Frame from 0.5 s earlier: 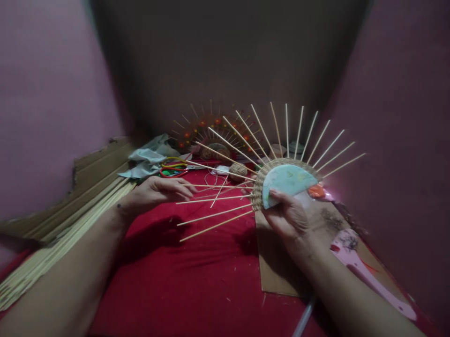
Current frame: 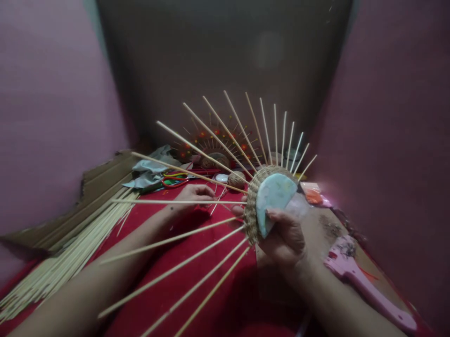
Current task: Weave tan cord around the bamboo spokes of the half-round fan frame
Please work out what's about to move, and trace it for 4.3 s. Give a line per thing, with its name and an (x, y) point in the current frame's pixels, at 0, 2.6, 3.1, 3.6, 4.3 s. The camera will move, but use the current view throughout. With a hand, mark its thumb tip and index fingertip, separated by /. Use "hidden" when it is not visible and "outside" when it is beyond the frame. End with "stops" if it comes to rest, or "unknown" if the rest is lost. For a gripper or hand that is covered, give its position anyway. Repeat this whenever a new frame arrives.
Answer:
half-round bamboo fan frame: (271, 192) (263, 196) (267, 193) (270, 192) (269, 187)
tan cord: (222, 192) (214, 195) (216, 196) (217, 201) (204, 202)
left hand: (215, 201)/(215, 200) (236, 217)/(241, 212) (228, 214)/(225, 219) (203, 212)/(205, 212) (177, 213)/(178, 212)
right hand: (268, 214)/(259, 199) (253, 213)/(252, 190) (256, 207)/(254, 190) (256, 204)/(258, 188) (251, 196)/(257, 187)

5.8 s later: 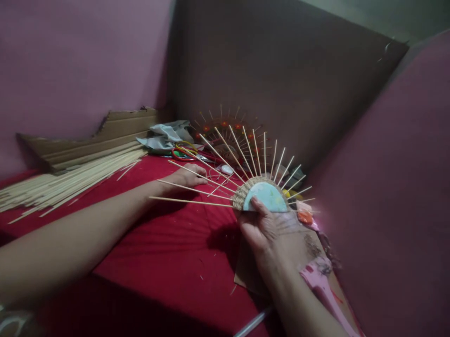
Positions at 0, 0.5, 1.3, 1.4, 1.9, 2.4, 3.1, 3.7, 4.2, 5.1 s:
half-round bamboo fan frame: (264, 193) (267, 193) (267, 193) (267, 193) (272, 193) (270, 192) (274, 194) (272, 193) (252, 194) (260, 193)
tan cord: (216, 179) (218, 178) (215, 179) (215, 179) (217, 182) (218, 184) (221, 185) (207, 175) (220, 181) (208, 173)
left hand: (206, 183)/(204, 184) (224, 207)/(236, 191) (234, 205)/(231, 209) (232, 207)/(234, 211) (234, 211)/(228, 214) (230, 217)/(232, 226) (217, 192)/(212, 196) (190, 179)/(187, 181) (213, 180)/(211, 181) (188, 187)/(184, 189)
right hand: (251, 198)/(257, 191) (254, 196)/(259, 186) (254, 195)/(259, 192) (254, 196)/(259, 194) (254, 193)/(258, 189) (254, 194)/(260, 190) (252, 194)/(258, 192) (254, 195)/(259, 187) (242, 208)/(242, 194) (246, 202)/(251, 198)

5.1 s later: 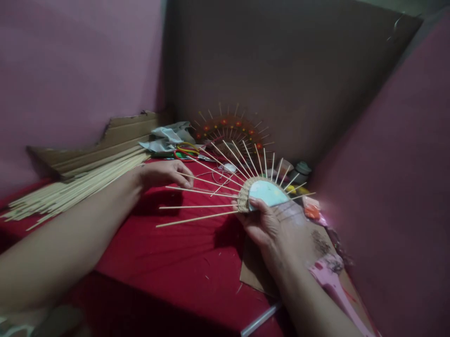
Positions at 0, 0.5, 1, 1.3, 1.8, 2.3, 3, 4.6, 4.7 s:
half-round bamboo fan frame: (263, 191) (272, 192) (261, 191) (250, 192) (251, 191) (260, 192) (262, 194) (251, 192) (251, 192)
tan cord: (210, 173) (205, 177) (216, 173) (218, 183) (216, 179) (217, 177) (213, 174) (221, 178) (221, 178)
left hand: (191, 188)/(187, 190) (174, 179)/(173, 182) (200, 170)/(198, 173) (215, 180)/(212, 181) (208, 174)/(207, 176) (202, 172)/(200, 172) (191, 161)/(189, 162) (227, 195)/(230, 196) (226, 198)/(232, 193)
right hand: (249, 201)/(254, 196) (253, 198)/(259, 194) (250, 204)/(250, 195) (241, 214)/(235, 207) (240, 212)/(233, 208) (245, 205)/(243, 197) (247, 204)/(249, 198) (241, 204)/(235, 201) (239, 210)/(238, 200)

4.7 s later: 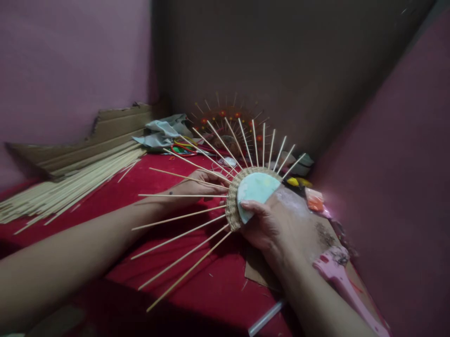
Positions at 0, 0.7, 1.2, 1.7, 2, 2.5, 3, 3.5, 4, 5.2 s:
tan cord: (221, 172) (222, 171) (223, 170) (222, 169) (223, 167) (220, 172) (204, 173) (204, 160) (217, 177) (207, 162)
right hand: (241, 205)/(240, 194) (246, 200)/(248, 188) (242, 202)/(243, 188) (240, 202)/(231, 190) (238, 205)/(230, 191) (242, 203)/(233, 195) (245, 198)/(244, 186) (243, 201)/(245, 192) (248, 209)/(239, 198) (244, 202)/(242, 196)

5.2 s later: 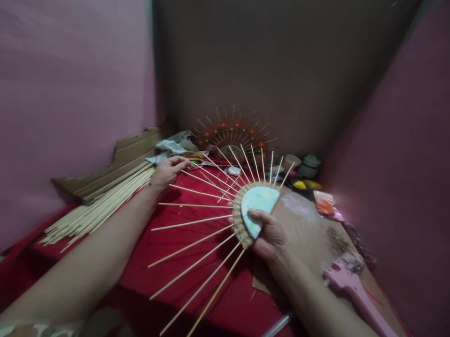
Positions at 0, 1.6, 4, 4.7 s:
half-round bamboo fan frame: (256, 201) (254, 203) (241, 210) (225, 223)
tan cord: (212, 175) (227, 185) hidden (236, 187)
left hand: (191, 164)/(190, 164) (224, 186)/(226, 182) (231, 195)/(235, 200) (233, 200)/(237, 192)

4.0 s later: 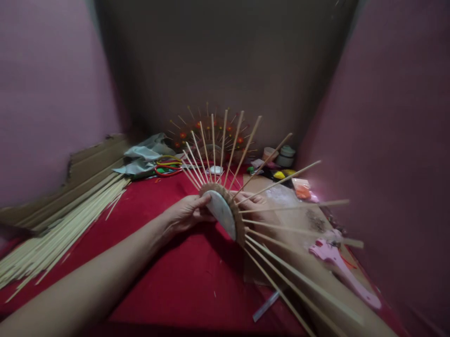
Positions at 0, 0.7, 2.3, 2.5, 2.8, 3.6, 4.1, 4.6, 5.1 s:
half-round bamboo fan frame: (225, 210) (210, 227) (190, 208) (192, 210) (190, 216) (189, 222) stops
tan cord: hidden (217, 187) (207, 194) (208, 197) (202, 199) (201, 197) (214, 187) (205, 174) (216, 174)
left hand: (213, 196)/(218, 201) (215, 201)/(218, 192) (194, 178)/(183, 190) (194, 184)/(187, 192) (192, 188)/(185, 193) (194, 198)/(198, 199) (194, 199)/(192, 208) stops

